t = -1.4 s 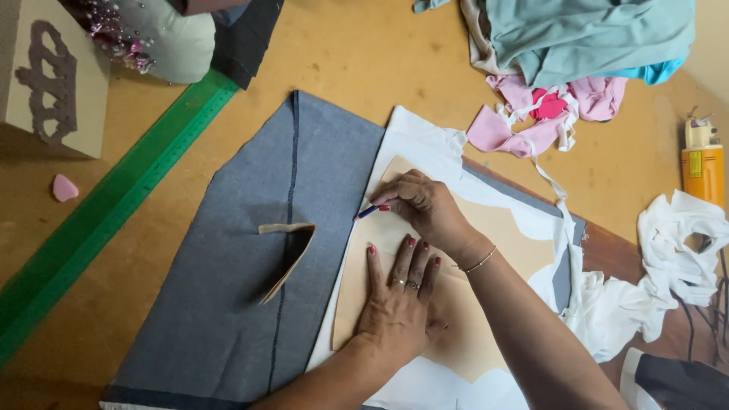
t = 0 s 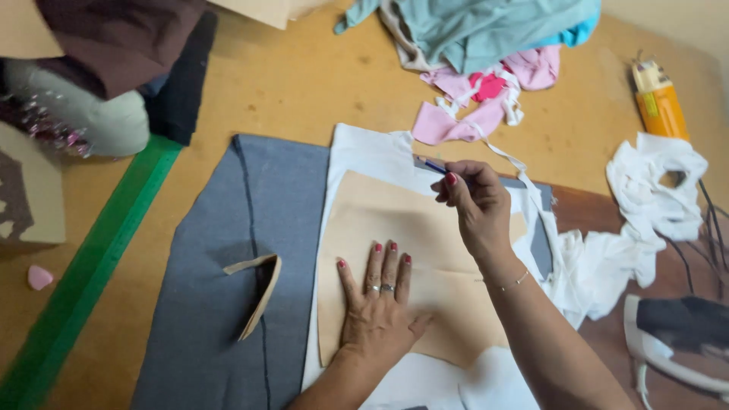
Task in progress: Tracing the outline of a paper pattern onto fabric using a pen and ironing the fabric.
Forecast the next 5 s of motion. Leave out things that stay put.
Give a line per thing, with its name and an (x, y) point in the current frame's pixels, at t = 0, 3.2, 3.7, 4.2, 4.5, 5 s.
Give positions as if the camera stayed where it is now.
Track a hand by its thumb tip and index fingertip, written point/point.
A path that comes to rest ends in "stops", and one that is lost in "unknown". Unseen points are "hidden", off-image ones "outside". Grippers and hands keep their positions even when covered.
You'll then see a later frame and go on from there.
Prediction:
blue pencil: (434, 166) (500, 362) (540, 377) (600, 363) (564, 342) (547, 304)
brown paper pattern with deep neckline: (419, 273) (192, 274) stops
brown paper pattern with shallow neckline: hidden outside (272, 223) (475, 327) (450, 321) (444, 288)
left hand: (431, 317)/(408, 255) outside (276, 256)/(293, 237) (415, 395)/(426, 377) (391, 365)/(405, 346) (364, 326)/(382, 317)
right hand: (448, 179)/(445, 175) (499, 388)/(494, 371) (533, 403)/(534, 383) (591, 385)/(592, 352) (537, 365)/(560, 341) (524, 332)/(543, 311)

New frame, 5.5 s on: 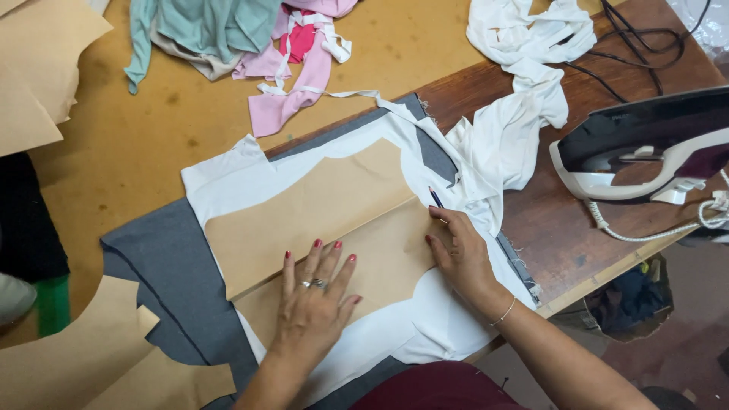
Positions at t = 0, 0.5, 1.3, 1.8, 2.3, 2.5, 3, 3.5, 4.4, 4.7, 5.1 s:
blue pencil: (437, 202) (438, 202) (487, 209) (492, 213) (451, 224) (448, 225) (448, 227) (427, 179) (404, 167) (403, 176) (408, 191)
brown paper pattern with shallow neckline: (322, 245) (319, 242) (318, 235) (320, 237) (321, 234) (319, 241) (319, 239) (310, 245) (304, 246) stops
left hand: (360, 296)/(354, 260) (372, 292)/(350, 239) (371, 289)/(350, 238) (372, 289)/(350, 239) (378, 264)/(356, 237) (401, 224)/(391, 195) (409, 207)/(394, 172) (417, 226)/(397, 166) (402, 220)/(393, 159) (397, 216)/(393, 160) (413, 222)/(396, 159)
right hand: (431, 236)/(433, 209) (429, 238)/(433, 209) (468, 250)/(480, 219) (481, 248)/(487, 223) (449, 254)/(449, 235) (448, 255)/(443, 233) (446, 255)/(442, 234) (434, 194)/(434, 168) (404, 179)/(407, 159) (408, 191)/(406, 171) (420, 214)/(413, 192)

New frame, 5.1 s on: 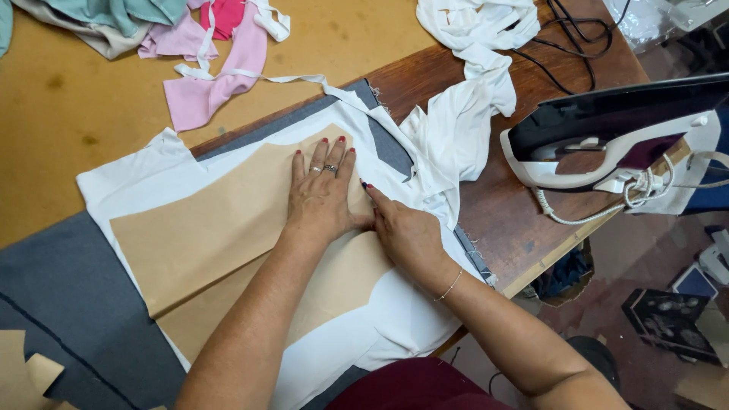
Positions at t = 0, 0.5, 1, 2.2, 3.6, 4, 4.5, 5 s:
blue pencil: (367, 188) (385, 217) (388, 213) (440, 234) (402, 226) (404, 220) (408, 227) (411, 229)
brown paper pattern with shallow neckline: (251, 253) (253, 254) (249, 255) (255, 255) (259, 250) (265, 250) (271, 259) (293, 285)
left hand: (374, 221)/(351, 152) (380, 225)/(352, 152) (377, 226)/(351, 153) (380, 227)/(351, 153) (378, 225)/(347, 149) (303, 224)/(254, 177) (151, 278)/(99, 278) (200, 333)/(178, 316)
right hand: (381, 211)/(371, 188) (408, 244)/(393, 220) (408, 236)/(395, 214) (450, 251)/(444, 223) (422, 251)/(411, 228) (402, 256)/(393, 234) (400, 260)/(396, 240) (405, 268)/(398, 237)

